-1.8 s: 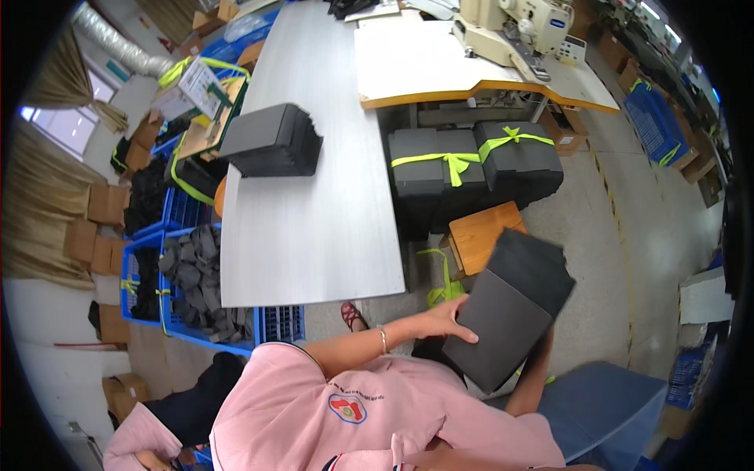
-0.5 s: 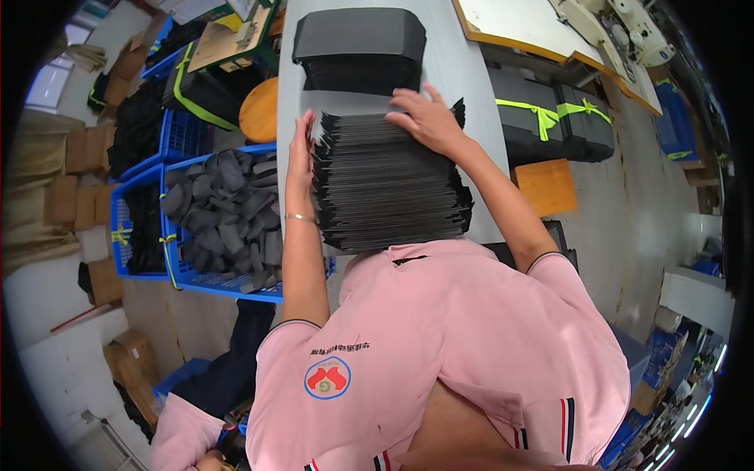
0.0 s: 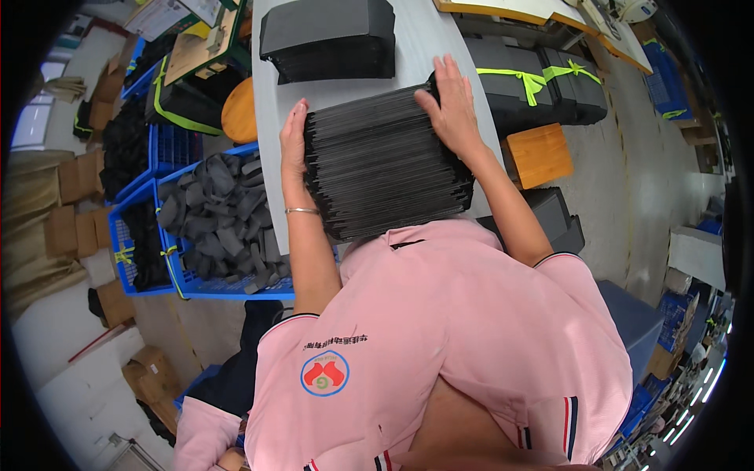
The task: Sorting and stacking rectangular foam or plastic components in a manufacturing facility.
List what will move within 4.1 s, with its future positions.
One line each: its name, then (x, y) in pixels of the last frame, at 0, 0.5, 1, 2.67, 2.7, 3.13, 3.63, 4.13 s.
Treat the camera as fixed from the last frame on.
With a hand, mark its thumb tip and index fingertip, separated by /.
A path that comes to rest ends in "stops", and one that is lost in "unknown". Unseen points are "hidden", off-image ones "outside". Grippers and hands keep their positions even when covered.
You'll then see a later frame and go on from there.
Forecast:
left hand: (297, 103)/(307, 101) (382, 104)/(367, 81) (391, 104)/(376, 82) (399, 113)/(380, 79) (400, 113)/(380, 79) unknown
right hand: (419, 89)/(442, 61) (396, 181)/(400, 135) (461, 180)/(487, 153) (464, 227)/(459, 210) (463, 227)/(458, 211) (465, 227)/(460, 218) (461, 229)/(463, 225) (451, 225)/(444, 200)

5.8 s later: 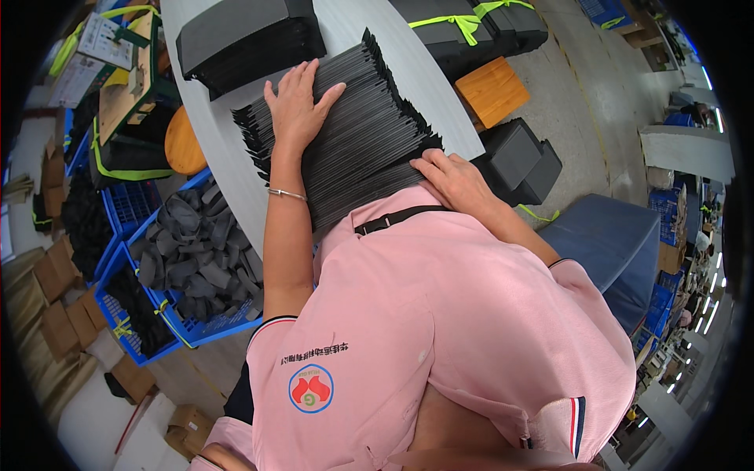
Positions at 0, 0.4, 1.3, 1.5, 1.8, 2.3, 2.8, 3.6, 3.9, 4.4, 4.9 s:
right hand: (425, 183)/(414, 162) (428, 182)/(416, 166) (422, 183)/(412, 155) (423, 184)/(413, 157) (421, 183)/(410, 151) (419, 183)/(406, 144) (420, 184)/(407, 149) (418, 180)/(403, 136) (419, 180)/(404, 138) (406, 183)/(405, 127) (395, 173)/(404, 132)

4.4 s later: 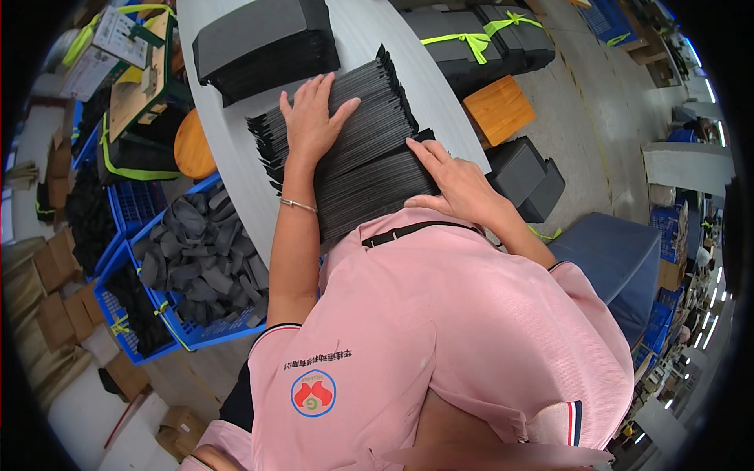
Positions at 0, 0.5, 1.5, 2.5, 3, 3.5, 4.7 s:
right hand: (415, 200)/(417, 144) (405, 189)/(415, 149) (397, 178)/(407, 137) (388, 174)/(396, 129) (390, 169)/(398, 134) (389, 169)/(400, 136) (384, 164)/(398, 128)

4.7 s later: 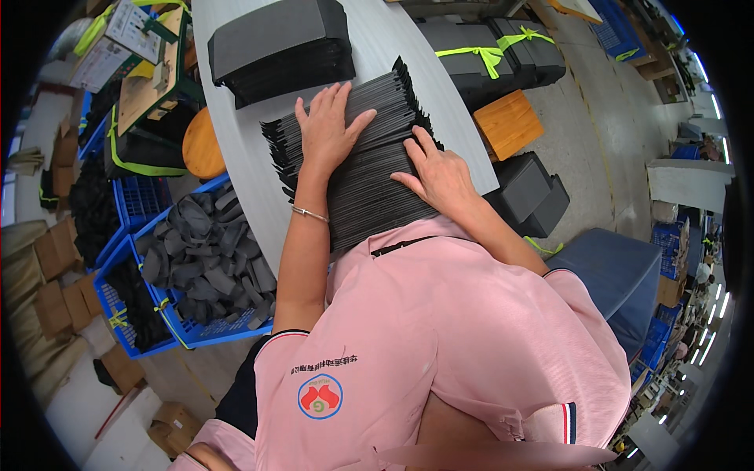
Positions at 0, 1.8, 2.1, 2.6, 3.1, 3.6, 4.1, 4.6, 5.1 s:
thick stack of dark gray foam panels: (370, 164) (369, 165) (369, 164) (369, 164) (369, 163) (367, 165) (365, 166) (360, 177) (362, 181)
thin stack of dark gray foam panels: hidden hidden hidden hidden hidden hidden hidden (331, 107) (260, 229)
right hand: (395, 177)/(411, 142) (386, 158)/(403, 122) (385, 157)/(400, 121) (388, 153)/(402, 129) (387, 155)/(404, 130) (380, 152)/(397, 111) (381, 150)/(396, 118) stops

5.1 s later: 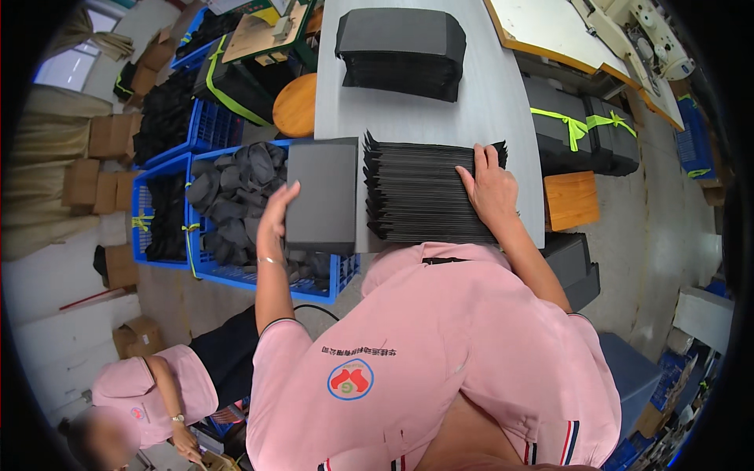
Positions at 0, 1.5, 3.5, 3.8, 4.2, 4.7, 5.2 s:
thick stack of dark gray foam panels: (430, 192) (438, 173) (415, 121) (399, 120) (416, 112) (434, 106) (439, 83)
thick stack of dark gray foam panels: (401, 52) (401, 52) (401, 52) (401, 52) (401, 52) (419, 41) (425, 26)
thin stack of dark gray foam panels: (323, 195) (360, 197) stops
left hand: (302, 182)/(304, 178) (441, 123)/(427, 134) (347, 73)/(366, 78) (326, 74)/(343, 71) (350, 70)/(372, 75) (344, 75)/(360, 76) (375, 73)/(379, 72)
right hand: (459, 168)/(480, 148) (480, 211)/(472, 213) (461, 85)/(450, 82) (473, 144)/(489, 120) (437, 155)/(468, 135) (456, 146)/(481, 137) (447, 127)/(481, 125)

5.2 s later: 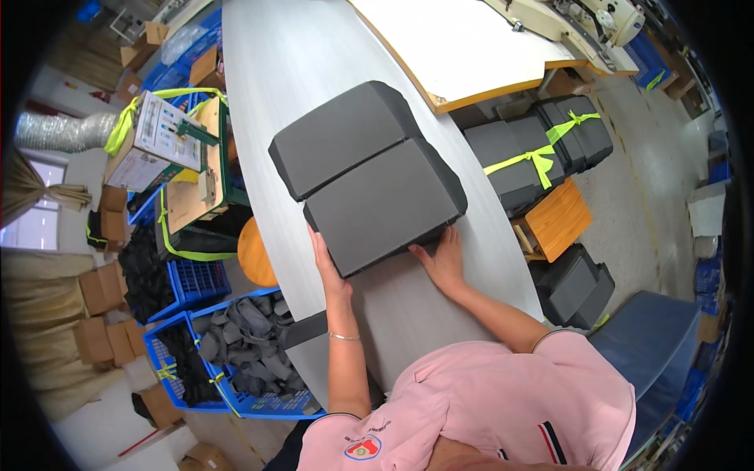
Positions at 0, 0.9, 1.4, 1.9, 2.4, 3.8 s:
thick stack of dark gray foam panels: (383, 206) (399, 143) stops
thick stack of dark gray foam panels: (342, 137) (346, 79) (340, 64) stops
stack of dark gray foam panels: (594, 297) (594, 297) (594, 297) (594, 297) (594, 297) (570, 295)
left hand: (314, 235)/(318, 219) (326, 149)/(339, 145) (416, 235)/(406, 226) (568, 300)/(566, 293) (585, 292)/(578, 274) (584, 310)/(593, 295)
right hand: (410, 247)/(443, 222) (463, 259)/(476, 231) (452, 254)/(466, 227) (578, 320)/(589, 317) (599, 307)/(606, 313) (572, 305)/(560, 306)

